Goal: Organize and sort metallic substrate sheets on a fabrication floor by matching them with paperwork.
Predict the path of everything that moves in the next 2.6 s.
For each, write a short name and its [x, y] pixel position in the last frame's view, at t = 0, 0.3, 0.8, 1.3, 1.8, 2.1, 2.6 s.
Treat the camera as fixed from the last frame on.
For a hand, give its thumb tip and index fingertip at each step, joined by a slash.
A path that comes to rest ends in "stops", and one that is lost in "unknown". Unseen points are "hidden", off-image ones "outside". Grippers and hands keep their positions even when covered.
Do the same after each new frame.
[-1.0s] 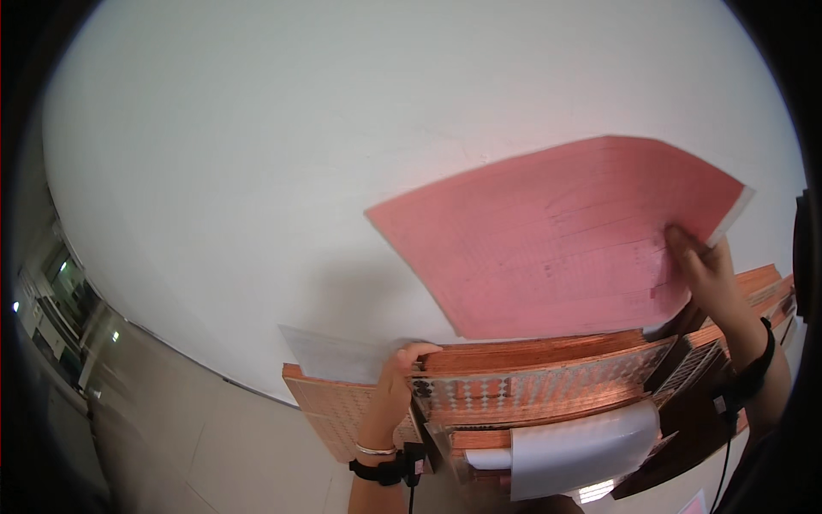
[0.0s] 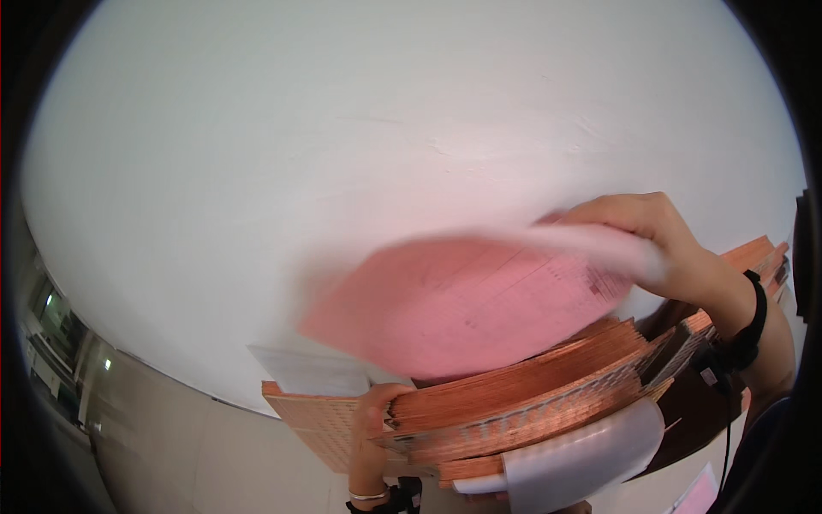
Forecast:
pink paperwork in plastic sleeve: [473, 302] [514, 329] [524, 286] stops
bundle of perforated copper sheets: [520, 421] [543, 400] [555, 390] [555, 390] [532, 390] [524, 398] [522, 415]
thick stack of copper sheets: [516, 383] [535, 364] [527, 344] stops
left hand: [379, 405]/[407, 393] [383, 399]/[385, 380] [332, 447]/[321, 413] [401, 432]/[384, 413] [434, 426]/[436, 417] [439, 428]/[441, 420] [413, 459]/[406, 442]
right hand: [594, 250]/[568, 231] [567, 273]/[540, 277] [769, 284]/[762, 262] [701, 375]/[695, 359] [622, 349]/[624, 329] [626, 362]/[637, 349] [620, 396]/[636, 377]

